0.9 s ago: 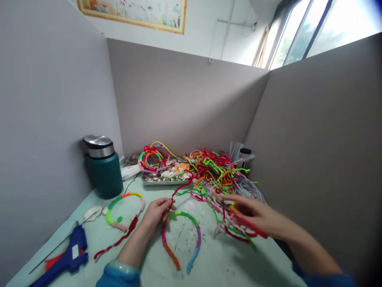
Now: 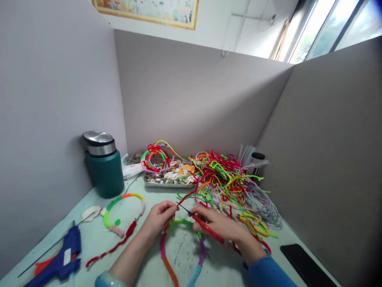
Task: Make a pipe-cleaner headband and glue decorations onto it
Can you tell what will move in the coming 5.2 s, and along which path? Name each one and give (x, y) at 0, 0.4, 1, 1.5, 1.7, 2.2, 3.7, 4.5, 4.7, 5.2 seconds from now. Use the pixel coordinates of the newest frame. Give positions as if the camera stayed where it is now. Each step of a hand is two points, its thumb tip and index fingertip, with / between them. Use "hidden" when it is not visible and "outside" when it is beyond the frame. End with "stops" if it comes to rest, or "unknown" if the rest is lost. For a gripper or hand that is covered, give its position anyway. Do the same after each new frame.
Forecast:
red-handled scissors: (201, 222) (195, 222) (195, 222) (203, 207) hidden hidden hidden hidden hidden hidden
small red pipe-cleaner piece: hidden hidden hidden (179, 209) (184, 213) stops
left hand: (179, 206)/(179, 211) (182, 208)/(181, 214) (181, 209)/(181, 214) (181, 208)/(181, 205) (186, 213)/(184, 209) (183, 212)/(182, 215) (187, 219)/(188, 223) (189, 214)/(186, 222) stops
right hand: (194, 228)/(190, 218) (187, 225)/(186, 223) (187, 223)/(189, 226) (205, 208)/(203, 207) (189, 214)/(185, 211) (191, 213)/(189, 215) (189, 211)/(187, 212) (191, 212)/(188, 214) (191, 213)/(188, 215) (193, 209)/(188, 212)

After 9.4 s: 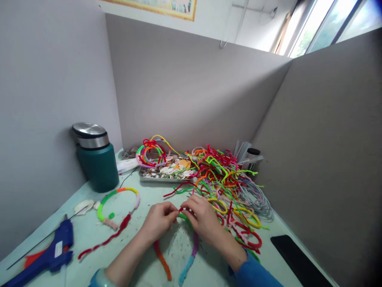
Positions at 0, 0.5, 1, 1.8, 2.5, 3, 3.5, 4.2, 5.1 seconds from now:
left hand: (179, 212)/(177, 218) (181, 209)/(179, 215) (182, 207)/(180, 213) (183, 208)/(180, 215) (183, 210)/(179, 217) (181, 207)/(181, 213) (183, 207)/(182, 207) (182, 206)/(181, 211) (181, 209)/(178, 212)

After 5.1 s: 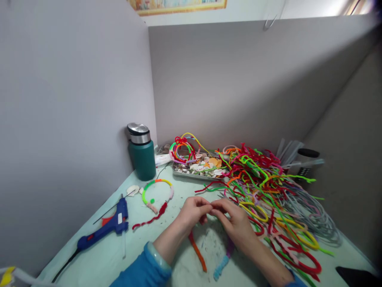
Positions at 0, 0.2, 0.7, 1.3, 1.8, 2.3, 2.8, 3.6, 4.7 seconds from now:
small red pipe-cleaner piece: (212, 207) (213, 206) (210, 213) (207, 218) (207, 217) (208, 218) (207, 218) (206, 218) (205, 223)
left hand: (215, 206)/(213, 209) (215, 204)/(214, 208) (176, 213)/(178, 214) (87, 251)/(90, 238) (92, 242)/(98, 227) (89, 242)/(102, 226) (92, 240)/(96, 227) (95, 247)/(99, 236) (103, 244)/(102, 239)
right hand: (215, 209)/(210, 209) (217, 207)/(213, 208) (213, 215)/(211, 218) (211, 221)/(208, 222) (211, 220)/(208, 221) (211, 219)/(209, 222) (211, 220)/(208, 221) (210, 219)/(207, 220) (207, 225)/(205, 226)

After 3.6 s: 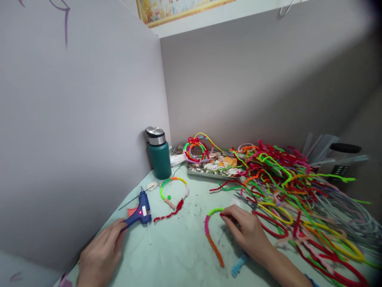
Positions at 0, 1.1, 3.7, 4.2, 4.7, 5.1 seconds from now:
small red pipe-cleaner piece: (221, 214) (220, 220) hidden hidden (182, 259) (182, 259)
blue hot glue gun: (140, 213) (140, 216) hidden (120, 227) (168, 203) (188, 183)
right hand: (225, 216)/(222, 217) (223, 222)/(220, 223) (144, 192)/(147, 184) (157, 189)/(157, 189) (190, 260)/(189, 257) (236, 210)/(235, 209)

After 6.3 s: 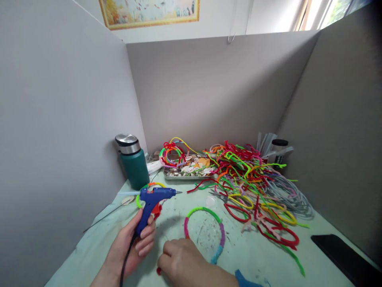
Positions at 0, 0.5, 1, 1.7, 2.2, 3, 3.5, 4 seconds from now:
small red pipe-cleaner piece: (159, 271) (176, 198) (178, 198) (184, 191) (184, 194) (193, 185) (179, 201) (179, 197)
blue hot glue gun: (150, 202) (155, 205) (157, 205) (153, 204) (151, 204) (127, 221) (128, 222) (131, 222)
left hand: (145, 210)/(151, 222) (149, 214)/(155, 228) (150, 216)/(155, 231) (147, 216)/(152, 231) (144, 216)/(149, 232) (119, 240)/(120, 235) (130, 232)/(124, 221) (183, 199)/(180, 197)
right hand: (161, 272)/(166, 268) (179, 196)/(178, 199) (183, 198)/(182, 201) (190, 193)/(187, 195) (189, 194)/(187, 198) (197, 184)/(195, 188) (184, 200)/(184, 205) (181, 198)/(182, 202)

